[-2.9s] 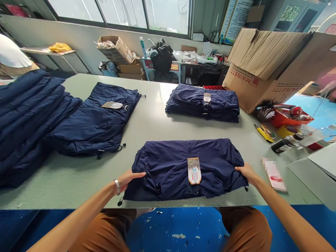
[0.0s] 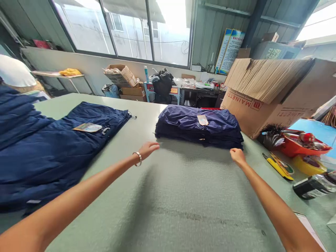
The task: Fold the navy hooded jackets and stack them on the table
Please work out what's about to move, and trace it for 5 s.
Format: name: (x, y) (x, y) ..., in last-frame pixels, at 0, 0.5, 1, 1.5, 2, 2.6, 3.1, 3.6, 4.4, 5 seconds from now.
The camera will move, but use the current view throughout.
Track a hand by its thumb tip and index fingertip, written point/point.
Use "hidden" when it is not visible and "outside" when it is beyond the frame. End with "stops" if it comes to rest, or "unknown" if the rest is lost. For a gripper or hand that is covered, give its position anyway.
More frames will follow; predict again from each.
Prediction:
navy hooded jacket: (68, 143) (68, 143) (68, 143) (79, 150) (106, 171) (155, 209) (180, 222) (175, 229) (172, 234) (174, 231)
left hand: (159, 145)/(159, 145) (106, 198)/(114, 188) (26, 246)/(45, 224) (18, 251)/(40, 229) (16, 251)/(24, 233) outside/(119, 244) outside (122, 227)/(138, 212) outside outside
right hand: (232, 151)/(229, 151) (196, 184)/(195, 183) (102, 228)/(101, 223) (51, 205)/(53, 198) (107, 230)/(107, 233) outside (202, 245)/(203, 227) outside outside outside

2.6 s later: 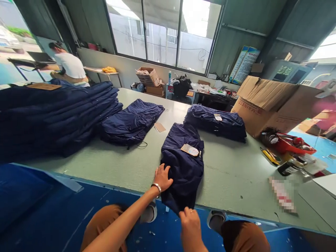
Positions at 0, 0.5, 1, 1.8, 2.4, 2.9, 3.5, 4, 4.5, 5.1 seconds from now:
navy hooded jacket: (182, 165) (196, 176) (194, 177) (193, 176) (194, 176) (195, 173) (192, 176) (191, 176) (201, 175) (194, 174)
left hand: (169, 180)/(170, 168) (163, 175)/(175, 171) (174, 159)/(179, 156) (174, 182)/(174, 184) (179, 165)/(169, 171) (182, 127)/(178, 129) (196, 157)/(201, 149) (206, 166)/(209, 158) (185, 144)/(183, 144) (167, 162)/(167, 155)
right hand: (184, 221)/(177, 222) (215, 172)/(215, 168) (220, 203)/(222, 189) (230, 200)/(228, 204) (232, 181)/(229, 182) (228, 146)/(229, 147) (212, 161)/(212, 156) (221, 158)/(219, 158) (258, 150)/(253, 151) (226, 178)/(227, 171)

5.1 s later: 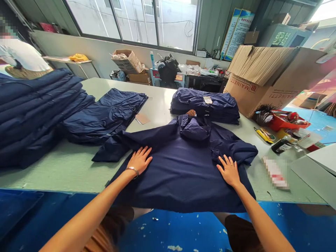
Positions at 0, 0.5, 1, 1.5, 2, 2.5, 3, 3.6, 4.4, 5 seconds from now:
navy hooded jacket: (186, 165) (189, 170) (183, 173) (183, 171) (186, 166) (180, 164) (179, 163) (180, 165) (178, 162) (183, 158)
left hand: (152, 158)/(152, 150) (147, 188)/(155, 180) (138, 156)/(139, 148) (148, 158)/(145, 150) (148, 158)/(145, 150) (147, 156)/(146, 148) (143, 153)/(143, 146) (154, 153)/(153, 146) (204, 148)/(202, 140) (212, 148)/(211, 140)
right hand: (218, 166)/(219, 158) (230, 188)/(230, 177) (226, 177)/(226, 168) (205, 155)/(207, 144) (203, 95)/(206, 93) (207, 150)/(208, 144) (212, 153)/(212, 148) (222, 166)/(222, 158) (227, 159)/(225, 154) (259, 147)/(254, 147)

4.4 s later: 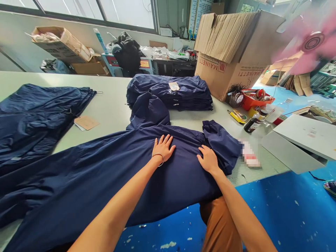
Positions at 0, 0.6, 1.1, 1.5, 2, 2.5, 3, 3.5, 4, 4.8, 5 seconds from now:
navy hooded jacket: (142, 172) (147, 166) (153, 160) (156, 163) (152, 170) (148, 180) (150, 175) (147, 175) stops
left hand: (174, 145)/(172, 136) (183, 144)/(182, 134) (206, 142)/(204, 133) (207, 145)/(209, 150) (204, 125)/(202, 124) (136, 139)/(128, 128) (128, 174)/(124, 174) (106, 182)/(99, 174) (110, 171)/(101, 170) (95, 174)/(96, 167) (89, 174)/(81, 164)
right hand: (200, 152)/(199, 147) (230, 133)/(227, 134) (256, 132)/(246, 127) (246, 132)/(237, 126) (237, 136)/(232, 126) (200, 160)/(199, 148) (207, 174)/(197, 160) (194, 180)/(190, 166) (188, 151)/(191, 142) stops

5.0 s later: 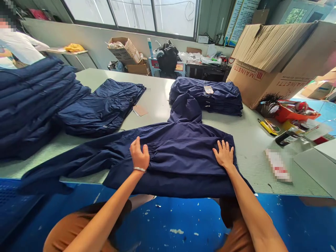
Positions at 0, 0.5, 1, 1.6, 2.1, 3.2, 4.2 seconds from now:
left hand: (146, 145)/(141, 137) (218, 158)/(216, 148) (194, 151)/(190, 142) (172, 149)/(168, 141) (171, 149)/(167, 140) unknown
right hand: (214, 148)/(218, 141) (217, 149)/(219, 142) (215, 149)/(219, 142) (214, 148)/(219, 141) (212, 152)/(215, 144) (201, 153)/(202, 144) (207, 151)/(209, 145)

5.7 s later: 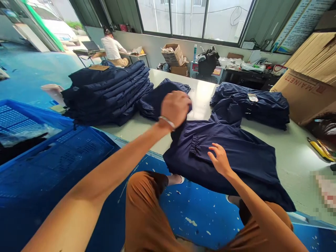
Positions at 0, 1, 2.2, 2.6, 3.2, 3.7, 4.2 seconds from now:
navy hooded jacket: (223, 155) (221, 152) (223, 153) (222, 152) (222, 151) stops
left hand: (187, 108)/(190, 108) (181, 142)/(184, 141) (184, 154)/(186, 156) (186, 156)/(188, 157) (189, 157)/(191, 160) (196, 122)/(195, 124) (196, 120)/(193, 122)
right hand: (210, 152)/(208, 149) (248, 126)/(248, 131) (266, 159)/(263, 164) (260, 154)/(260, 157) (270, 151)/(269, 152) (269, 150)/(267, 152) (275, 151)/(273, 152)

